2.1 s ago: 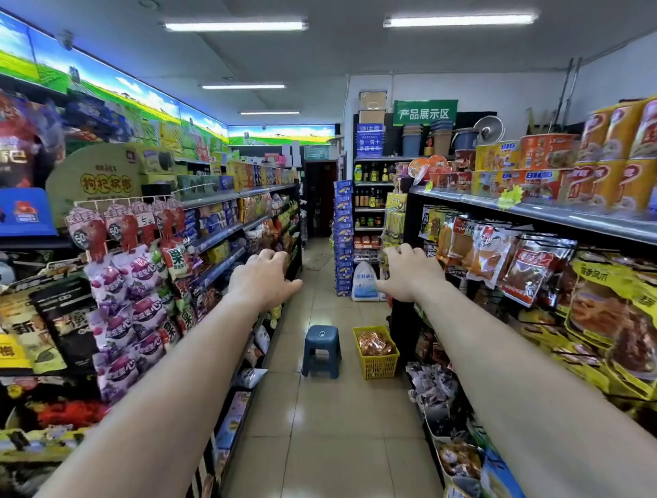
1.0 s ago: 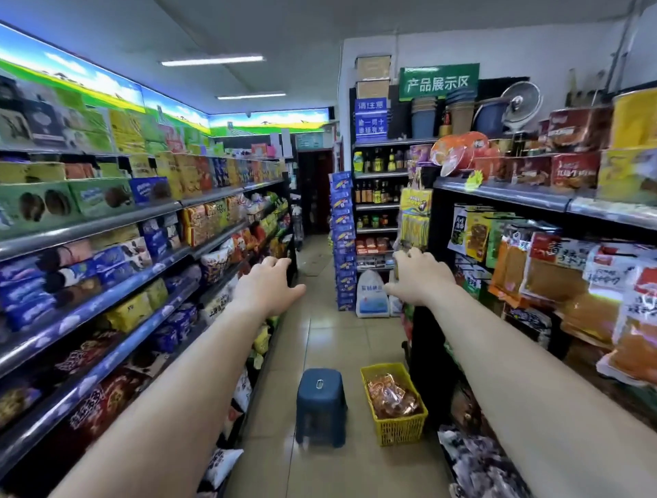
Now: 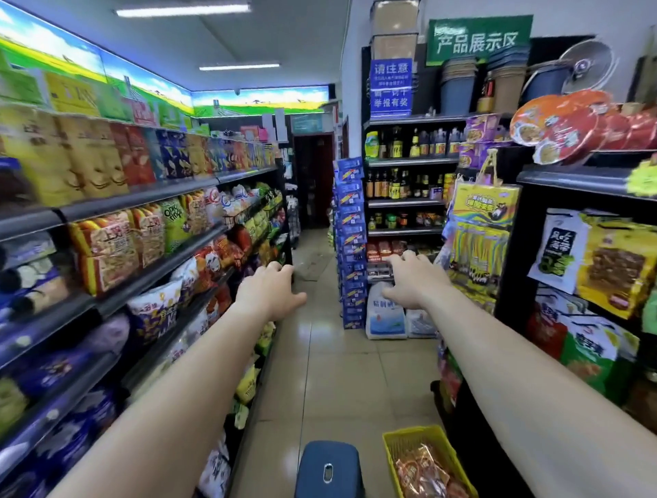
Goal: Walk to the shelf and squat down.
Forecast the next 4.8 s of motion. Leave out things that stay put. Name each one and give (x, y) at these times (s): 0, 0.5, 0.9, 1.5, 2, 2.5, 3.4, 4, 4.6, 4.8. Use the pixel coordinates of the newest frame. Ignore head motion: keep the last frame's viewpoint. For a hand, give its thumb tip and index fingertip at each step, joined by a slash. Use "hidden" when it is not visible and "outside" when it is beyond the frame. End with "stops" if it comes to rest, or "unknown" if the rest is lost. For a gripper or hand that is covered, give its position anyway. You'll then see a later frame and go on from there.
left hand: (305, 293)/(291, 270) (317, 237)/(306, 224) (305, 226)/(298, 215) (340, 212)/(334, 205) (374, 204)/(370, 197) (397, 206)/(403, 199) (476, 250)/(492, 242) (497, 362)/(511, 356) (460, 409)/(475, 404) (447, 421)/(460, 416)
right hand: (381, 288)/(391, 263) (370, 240)/(379, 225) (351, 225)/(359, 215) (370, 214)/(377, 207) (401, 209)/(407, 203) (414, 207)/(428, 200) (492, 264)/(521, 258) (514, 387)/(543, 390) (475, 432)/(499, 439) (456, 443)/(477, 449)

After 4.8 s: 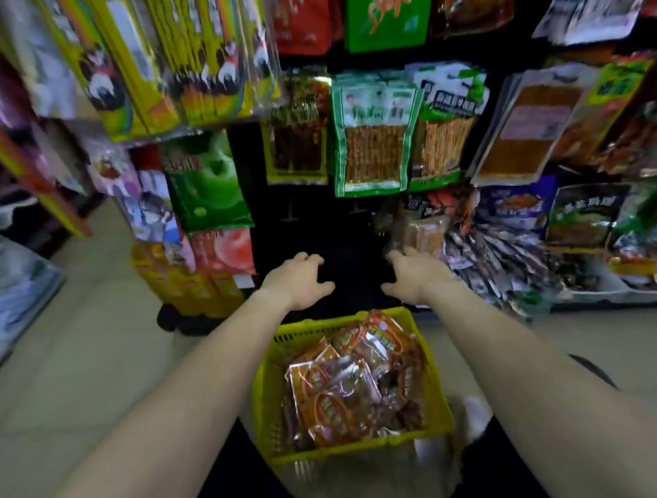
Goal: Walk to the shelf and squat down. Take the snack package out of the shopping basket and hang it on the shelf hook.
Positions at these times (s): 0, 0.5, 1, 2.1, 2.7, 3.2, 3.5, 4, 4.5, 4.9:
orange snack packet: (374, 341) (374, 341) (357, 330) (365, 329) (341, 303) (343, 293) (344, 295) stops
orange snack packet: hidden (323, 351) (327, 368) (305, 336) (309, 320) (352, 279) hidden hidden hidden hidden
left hand: (334, 283)/(319, 259) (325, 354)/(308, 339) (309, 372)/(305, 361) (315, 300)/(315, 303) (338, 286)/(340, 290) (338, 287)/(333, 283) (340, 289)/(343, 283) (341, 280)/(343, 277) stops
right hand: (380, 284)/(389, 254) (379, 344)/(390, 318) (385, 334)/(392, 318) (367, 314)/(367, 316) (338, 300)/(338, 291) (351, 285)/(360, 287) (354, 292)/(352, 288) (350, 280)/(357, 284) (351, 280)/(360, 284) (350, 291)/(353, 291)

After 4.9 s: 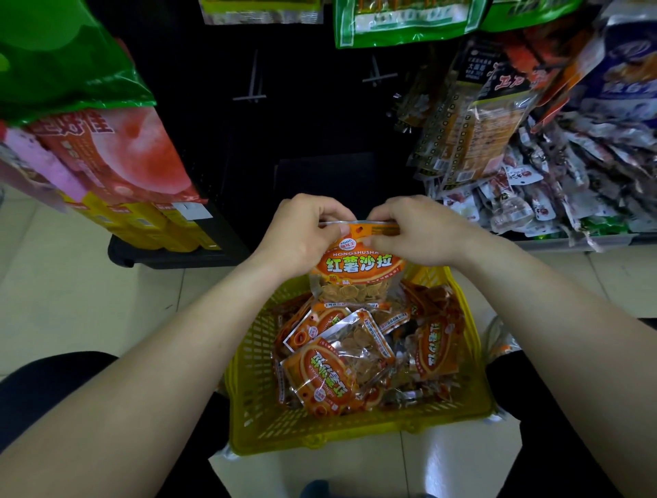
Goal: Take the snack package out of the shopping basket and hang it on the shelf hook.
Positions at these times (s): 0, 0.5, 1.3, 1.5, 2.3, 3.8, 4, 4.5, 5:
orange snack packet: (358, 267) (362, 285) (350, 194) (331, 184) (296, 137) stops
orange snack packet: (338, 366) (338, 366) (338, 366) (338, 366) (338, 366) (338, 366) (335, 369) (344, 352) (352, 327)
orange snack packet: (313, 324) (313, 324) (313, 324) (313, 324) (313, 324) (313, 324) (321, 320) (319, 314) (333, 322)
left hand: (350, 223)/(356, 219) (351, 237)/(349, 219) (298, 234)/(299, 225) (309, 226)/(306, 208) (306, 179)/(296, 149) (293, 310)/(290, 307) (305, 322)/(300, 316) (304, 323)/(298, 308) (327, 330)/(321, 315)
right hand: (360, 239)/(365, 238) (357, 259)/(376, 259) (358, 175)/(363, 168) (337, 167)/(342, 160) (328, 142)/(335, 104) (351, 343)/(355, 307) (352, 344)/(345, 321) (340, 335)/(349, 325) (349, 317)/(361, 299)

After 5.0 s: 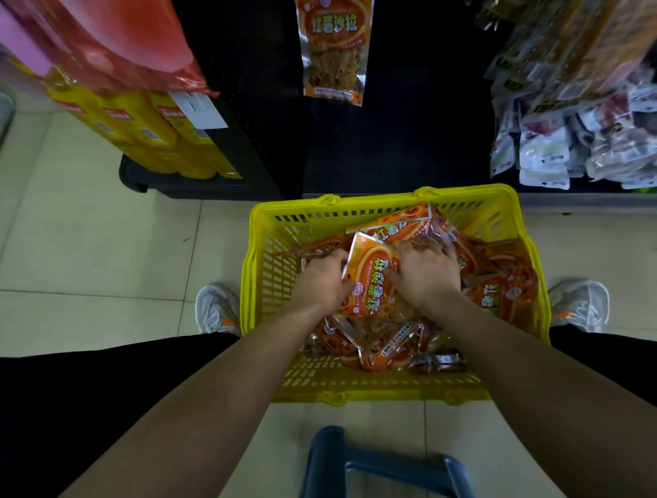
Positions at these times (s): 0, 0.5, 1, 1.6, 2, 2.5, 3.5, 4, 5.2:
orange snack packet: (385, 279) (376, 278) (409, 230) (406, 191) (396, 182) (394, 184) (386, 187) (379, 197) (334, 60)
orange snack packet: (364, 272) (359, 269) (351, 205) (381, 168) (385, 171) hidden hidden hidden hidden
left hand: (358, 280)/(352, 263) (347, 241)/(340, 240) (328, 148)/(325, 146) (352, 100)/(349, 50) (343, 98)/(354, 60) (340, 73)/(358, 69) (361, 117)/(362, 97) (367, 135)/(366, 114) (348, 128)/(341, 84)
right hand: (385, 268)/(401, 249) (376, 233)/(397, 224) (440, 165)/(451, 139) (424, 126)/(473, 109) (417, 124)/(436, 120) (423, 119)/(450, 127) (411, 125)/(447, 136) (396, 154)/(399, 150) (340, 39)/(341, 26)

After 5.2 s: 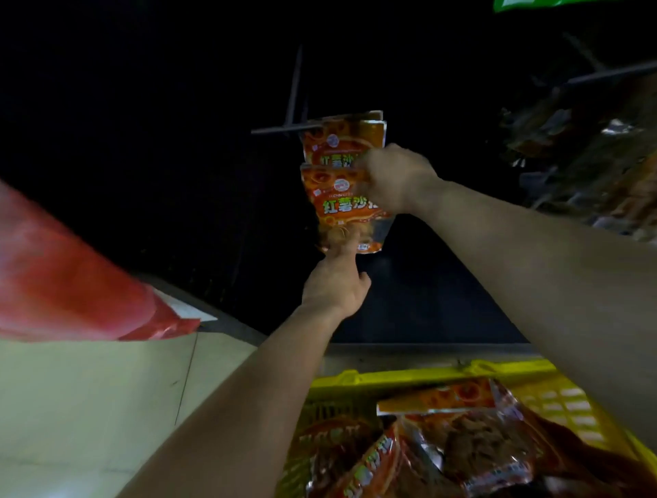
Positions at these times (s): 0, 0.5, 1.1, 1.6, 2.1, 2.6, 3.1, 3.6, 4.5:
orange snack packet: (347, 208) (350, 183) (348, 192) stops
orange snack packet: (462, 436) (462, 436) (462, 436) (462, 436) (462, 431) (481, 448) outside outside (479, 483)
left hand: (366, 270)/(355, 223) (361, 242)/(347, 200) (349, 378)/(332, 317) (364, 490)/(346, 438) (345, 469)/(353, 436) (283, 471)/(314, 465) outside outside (481, 458)/(534, 485)
right hand: (352, 185)/(353, 170) (416, 219)/(426, 172) (481, 376)/(476, 318) (484, 465)/(462, 405) (473, 446)/(455, 391) (521, 455)/(487, 428) outside outside (632, 460)/(637, 473)

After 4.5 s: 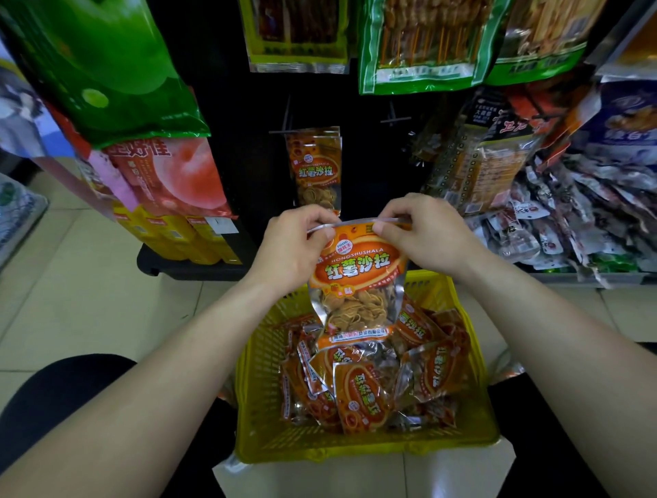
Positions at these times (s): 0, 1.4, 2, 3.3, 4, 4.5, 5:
orange snack packet: (356, 279) (346, 287) (342, 223) (316, 193) (314, 202) stops
orange snack packet: hidden (408, 320) (408, 320) (408, 320) (408, 320) (408, 320) (360, 312)
orange snack packet: hidden hidden hidden hidden (312, 327) (312, 322) (298, 308)
left hand: (335, 223)/(342, 218) (295, 254)/(292, 241) (316, 258)/(316, 245) (325, 237)/(318, 212) (305, 328)/(303, 306) (298, 307)/(302, 304) (287, 297)/(291, 294)
right hand: (373, 222)/(377, 228) (346, 256)/(354, 259) (339, 196)/(341, 187) (360, 218)/(372, 199) (375, 326)/(381, 315) (340, 350)/(328, 331) (372, 309)/(371, 304)

